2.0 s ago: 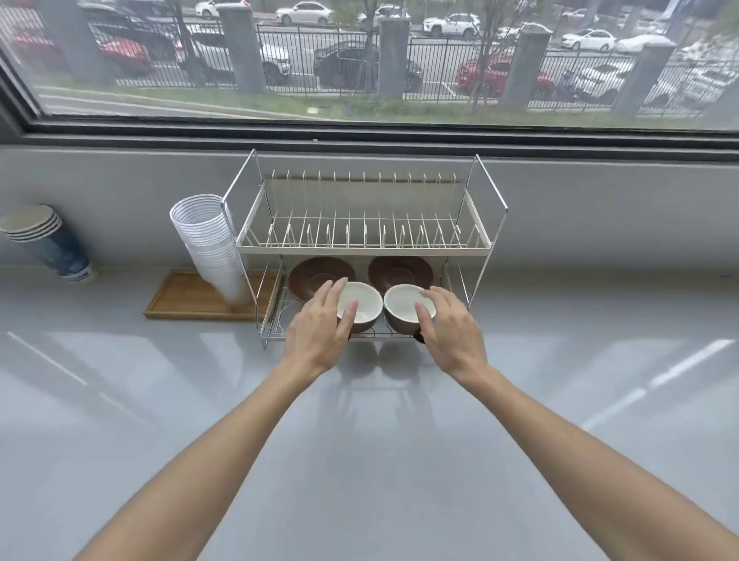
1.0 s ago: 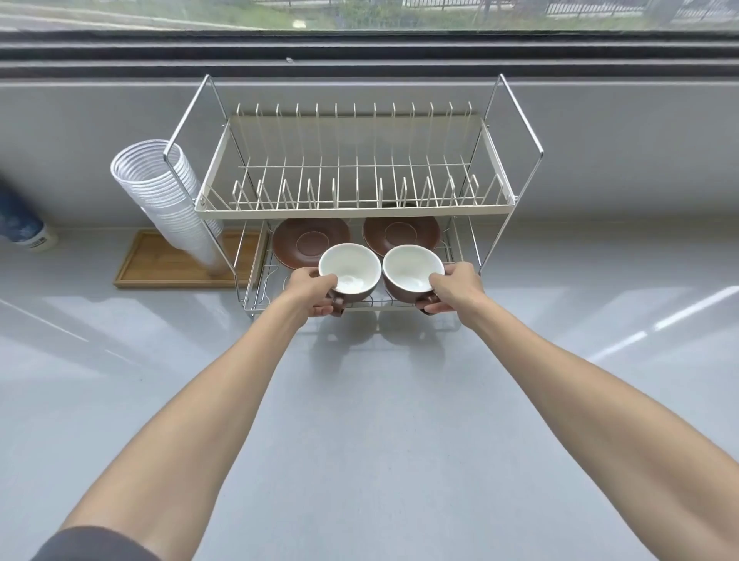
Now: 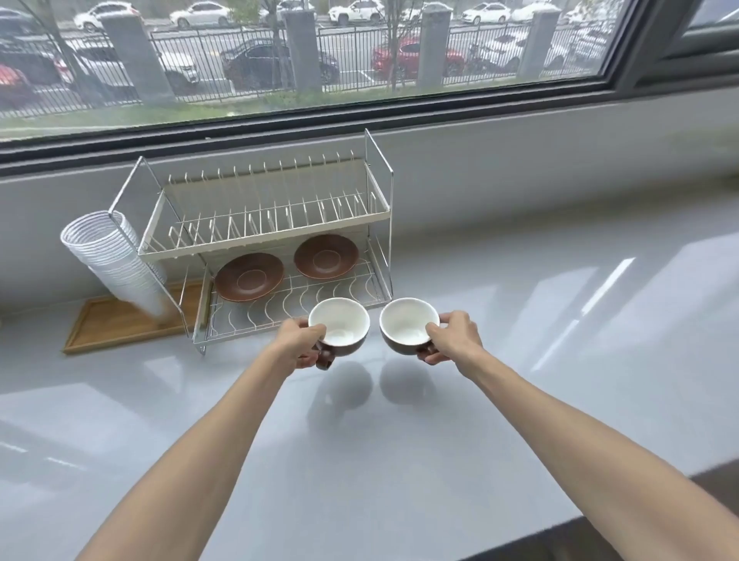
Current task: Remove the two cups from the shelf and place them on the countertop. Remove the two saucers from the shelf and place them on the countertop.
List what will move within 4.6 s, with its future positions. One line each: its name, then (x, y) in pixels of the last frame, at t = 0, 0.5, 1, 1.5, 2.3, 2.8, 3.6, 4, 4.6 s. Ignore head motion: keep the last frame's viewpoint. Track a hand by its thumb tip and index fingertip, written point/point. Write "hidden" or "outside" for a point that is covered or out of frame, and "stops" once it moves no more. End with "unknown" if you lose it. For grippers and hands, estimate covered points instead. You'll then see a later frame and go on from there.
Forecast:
brown cup with white interior: (339, 326) (433, 327) (458, 309) stops
brown cup with white interior: (409, 325) (516, 335) (538, 316) (530, 308) (521, 314) stops
left hand: (317, 338)/(320, 331) (413, 335)/(411, 328) (442, 319)/(432, 309) (442, 317)/(431, 308) (441, 315)/(431, 309) (404, 304)/(402, 302) (308, 274)/(298, 255) (306, 261)/(292, 250) (309, 247)/(294, 249)
right hand: (438, 332)/(429, 328) (545, 349)/(537, 341) (564, 333)/(555, 325) (554, 324)/(544, 316) (546, 328)/(541, 319) (547, 324)/(544, 327) (349, 267)/(352, 257) (327, 253)/(338, 240) (333, 247)/(350, 238)

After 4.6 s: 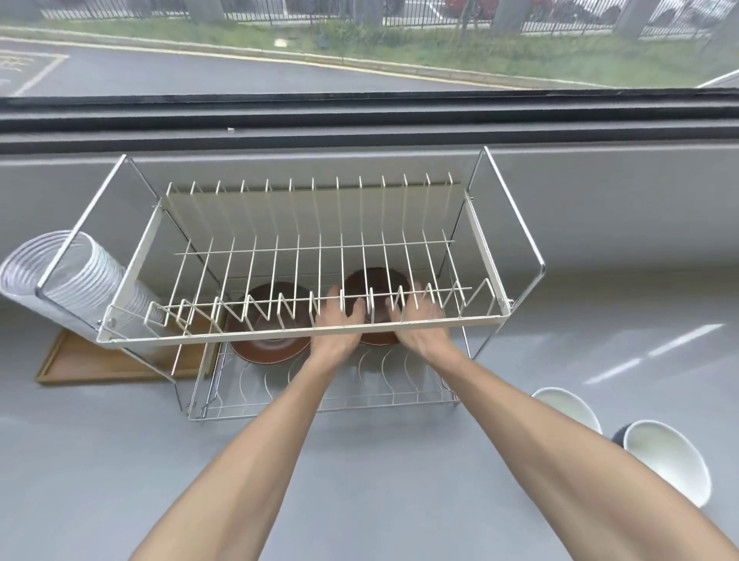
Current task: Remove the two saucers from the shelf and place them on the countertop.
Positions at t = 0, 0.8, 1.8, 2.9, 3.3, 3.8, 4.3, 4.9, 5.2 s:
brown saucer: (379, 307) (372, 371) outside outside outside stops
left hand: (361, 300)/(339, 291) (353, 350)/(324, 325) outside outside (580, 559)/(568, 518) (379, 456)/(376, 415) (247, 373)/(218, 326) (259, 339)/(237, 312) (261, 323)/(243, 305)
right hand: (394, 300)/(417, 285) (401, 357)/(423, 357) outside outside outside (451, 434)/(462, 420) (290, 368)/(312, 323) (296, 333)/(318, 310) (287, 323)/(303, 297)

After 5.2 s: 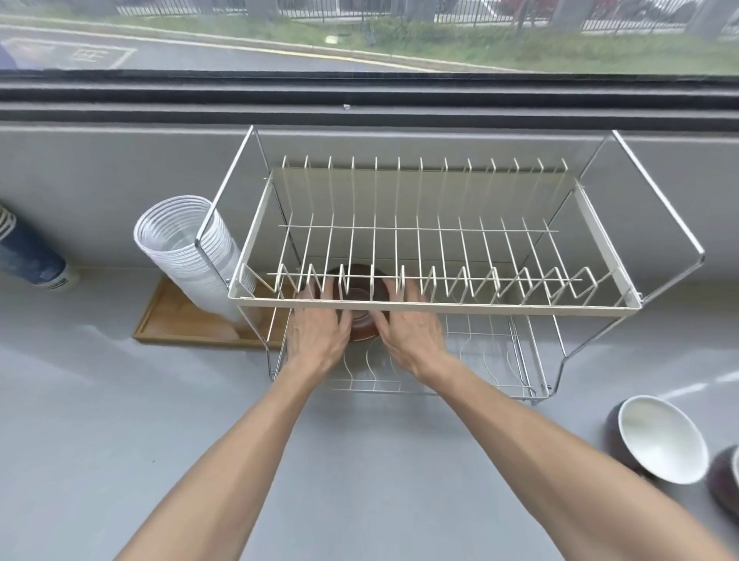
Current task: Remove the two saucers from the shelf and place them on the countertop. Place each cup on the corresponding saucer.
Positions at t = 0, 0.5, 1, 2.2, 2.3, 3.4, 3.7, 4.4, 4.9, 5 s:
brown cup with white interior: (727, 480) (727, 480) (727, 480) (727, 480) (727, 480) (727, 480) (727, 480) outside outside outside
brown saucer: (359, 304) (356, 306) (378, 340) outside outside outside stops
left hand: (347, 301)/(327, 283) (345, 297)/(321, 283) (362, 315)/(342, 307) (571, 553)/(527, 486) (579, 560)/(531, 493) outside/(566, 516) outside outside/(738, 446) outside outside
right hand: (372, 303)/(386, 280) (368, 299)/(380, 286) (397, 323)/(420, 315) (619, 558)/(626, 558) outside outside outside outside outside outside

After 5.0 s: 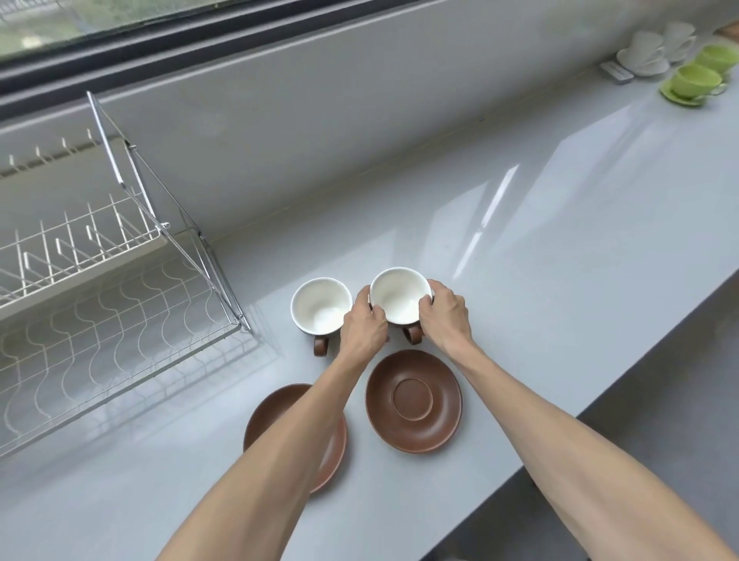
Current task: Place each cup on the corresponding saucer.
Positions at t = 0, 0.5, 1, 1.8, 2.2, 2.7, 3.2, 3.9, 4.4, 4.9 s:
brown cup with white interior: (321, 309) (321, 309) (321, 309) (321, 309) (321, 309) (321, 309) (322, 307) (300, 331) (283, 393) (285, 438)
brown cup with white interior: (401, 297) (411, 346) (418, 399) stops
left hand: (376, 307)/(374, 288) (382, 357)/(382, 334) (385, 412)/(389, 384) (381, 406)/(384, 377) (361, 382)/(367, 365) (299, 326)/(294, 291) (302, 307)/(290, 286) (263, 337)/(266, 307) (239, 403)/(248, 366) (238, 444)/(252, 407)
right hand: (433, 299)/(425, 291) (444, 351)/(438, 335) (453, 404)/(446, 382) (448, 395)/(448, 375) (427, 354)/(434, 343) (350, 308)/(362, 278) (342, 303)/(346, 280) (336, 326)/(328, 297) (318, 389)/(312, 353) (322, 431)/(313, 394)

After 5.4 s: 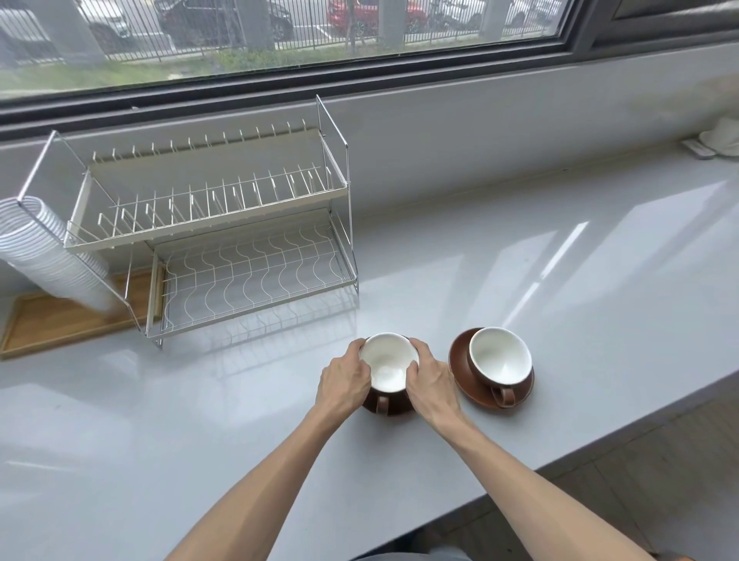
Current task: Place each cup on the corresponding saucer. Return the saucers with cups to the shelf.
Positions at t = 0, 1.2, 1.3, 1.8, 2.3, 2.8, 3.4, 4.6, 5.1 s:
brown cup with white interior: (388, 364) (390, 365) (390, 364) (376, 351) (316, 296) (293, 258) (289, 244) stops
brown saucer: (388, 385) (389, 380) (389, 380) (377, 369) (324, 319) (301, 280) (297, 261) (292, 256) (292, 256)
left hand: (356, 362)/(363, 340) (365, 350)/(364, 351) (367, 351)/(366, 351) (348, 345)/(352, 339) (290, 297)/(293, 289) (268, 260)/(268, 255) (268, 244)/(269, 251) (299, 281)/(297, 283) (401, 309)/(405, 295)
right hand: (418, 363)/(410, 337) (415, 350)/(418, 351) (416, 350)/(416, 353) (402, 337)/(398, 347) (342, 283)/(337, 291) (315, 245)/(310, 256) (308, 224)/(307, 230) (324, 270)/(328, 282) (436, 299)/(438, 288)

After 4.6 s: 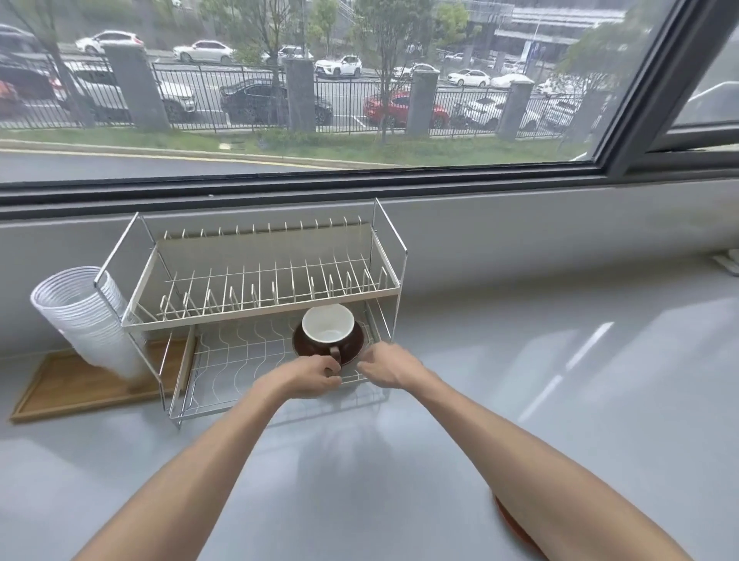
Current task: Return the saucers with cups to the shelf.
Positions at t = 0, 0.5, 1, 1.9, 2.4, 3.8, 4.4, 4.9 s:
brown cup with white interior: (555, 494) (555, 494) (555, 494) (552, 491) (532, 486) (291, 417) (248, 361) (235, 346)
brown saucer: (516, 527) (516, 527) (516, 527) (546, 509) (529, 507) (295, 442) (251, 383) (237, 364)
left hand: (339, 376)/(334, 375) (446, 420)/(448, 402) (536, 443)/(523, 405) (527, 468)/(512, 454) (509, 466)/(504, 456) (263, 414)/(271, 412) (223, 347)/(229, 356) (218, 324)/(215, 334)
right hand: (366, 366)/(367, 378) (485, 414)/(484, 398) (573, 454)/(585, 435) (584, 486)/(568, 472) (565, 476)/(548, 466) (321, 397)/(310, 399) (276, 349)/(269, 354) (261, 333)/(256, 345)

